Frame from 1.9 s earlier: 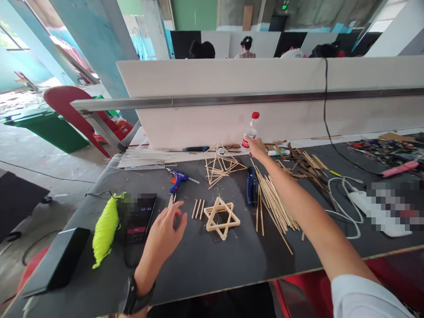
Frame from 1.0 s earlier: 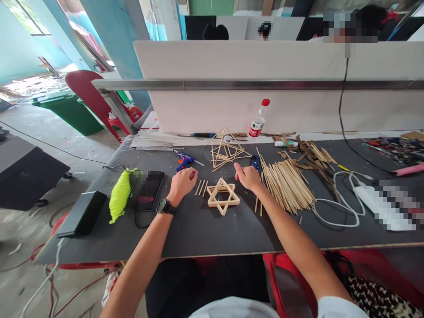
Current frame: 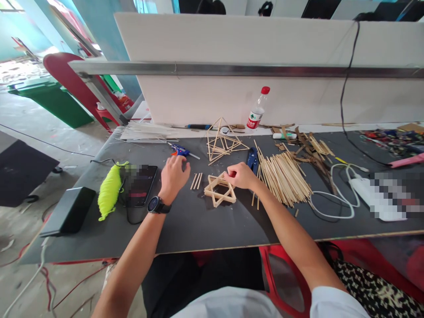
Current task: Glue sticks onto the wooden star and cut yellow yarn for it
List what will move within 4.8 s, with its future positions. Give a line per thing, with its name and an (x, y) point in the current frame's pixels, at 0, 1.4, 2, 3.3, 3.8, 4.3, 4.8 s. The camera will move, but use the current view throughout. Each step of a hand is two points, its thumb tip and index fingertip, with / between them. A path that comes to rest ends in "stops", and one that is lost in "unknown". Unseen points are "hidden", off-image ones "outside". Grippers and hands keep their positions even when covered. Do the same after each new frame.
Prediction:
six-pointed wooden stick star: (220, 190) (220, 189) (219, 188) (215, 181) stops
blue hot glue gun: (181, 152) (180, 153) (169, 142) (197, 172) (192, 173) stops
left hand: (188, 164)/(187, 163) (179, 162)/(175, 161) (157, 141)/(169, 148) (183, 159)/(190, 180) (179, 156)/(182, 180) (175, 157)/(180, 179) (179, 157)/(178, 179)
right hand: (224, 174)/(236, 178) (226, 180)/(233, 179) (226, 177)/(234, 178) (228, 180)/(226, 179) (229, 171)/(228, 173) (229, 173)/(228, 176) (230, 177)/(226, 176)

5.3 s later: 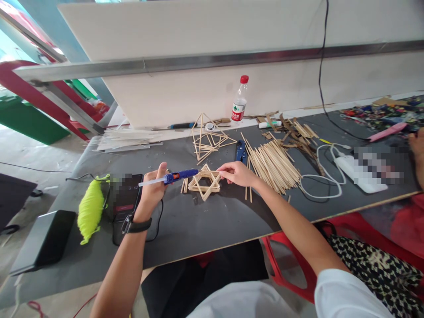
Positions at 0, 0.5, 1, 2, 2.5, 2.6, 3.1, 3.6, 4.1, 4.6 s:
left hand: (165, 163)/(168, 184) (166, 164)/(169, 184) (168, 164)/(169, 185) (168, 164)/(169, 185) (168, 164)/(169, 186) (168, 164)/(169, 185) (160, 161)/(158, 185) (162, 161)/(163, 184) (159, 162)/(172, 180) (162, 164)/(173, 183)
right hand: (220, 175)/(216, 174) (219, 176)/(220, 176) (219, 176)/(220, 177) (215, 183)/(212, 176) (215, 183)/(216, 180) (215, 183)/(216, 181) (211, 186)/(215, 186) (210, 190)/(213, 190) stops

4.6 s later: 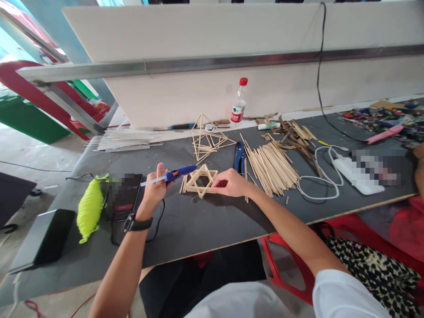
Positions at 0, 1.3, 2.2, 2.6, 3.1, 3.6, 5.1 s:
left hand: (161, 164)/(172, 183) (167, 165)/(166, 187) (168, 168)/(165, 183) (163, 164)/(163, 186) (159, 163)/(159, 186) (158, 163)/(157, 185) (166, 165)/(169, 185)
right hand: (209, 191)/(213, 192) (209, 192)/(214, 193) (209, 192)/(214, 193) (210, 191)/(213, 190) (217, 177)/(215, 173) (215, 179)/(214, 175) (208, 190)/(212, 190)

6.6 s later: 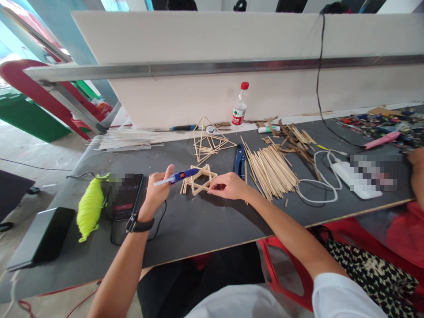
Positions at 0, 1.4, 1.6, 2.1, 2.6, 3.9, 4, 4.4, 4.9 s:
blue hot glue gun: (183, 175) (173, 171) (174, 171) (174, 172) (175, 174) (175, 174) (175, 174) (174, 174) (175, 180)
left hand: (173, 167)/(170, 188) (162, 165)/(157, 184) (164, 165)/(160, 184) (163, 165)/(165, 183) (164, 166)/(163, 184) (166, 166)/(156, 184) stops
right hand: (208, 192)/(211, 193) (213, 182)/(211, 181) (212, 181)/(211, 182) (212, 182)/(212, 184) (214, 182)/(214, 184) stops

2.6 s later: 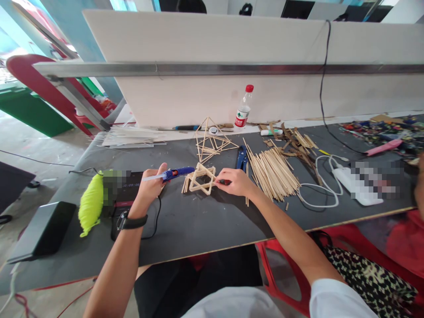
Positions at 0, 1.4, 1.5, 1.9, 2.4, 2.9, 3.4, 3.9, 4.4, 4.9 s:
blue hot glue gun: (177, 173) (177, 173) (177, 173) (176, 173) (177, 179) (178, 185) (179, 185) (183, 185) stops
left hand: (167, 165)/(166, 183) (169, 165)/(158, 182) stops

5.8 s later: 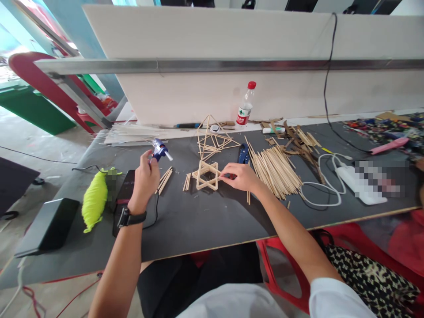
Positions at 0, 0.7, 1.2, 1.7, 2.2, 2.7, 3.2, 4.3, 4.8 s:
blue hot glue gun: (158, 151) (165, 159) stops
short wooden stick: (185, 182) (185, 182) (182, 180) (181, 180) (209, 159) (213, 164) stops
left hand: (154, 160)/(154, 152) (172, 168)/(169, 166) (184, 179)/(181, 183) (182, 181)/(179, 185) (202, 165)/(203, 168) (204, 163)/(207, 164) (201, 166)/(204, 167) stops
right hand: (220, 177)/(221, 178) (227, 175)/(225, 176) (225, 179)/(225, 181) (226, 184)/(224, 186) (217, 166)/(213, 163) (218, 165)/(219, 165) stops

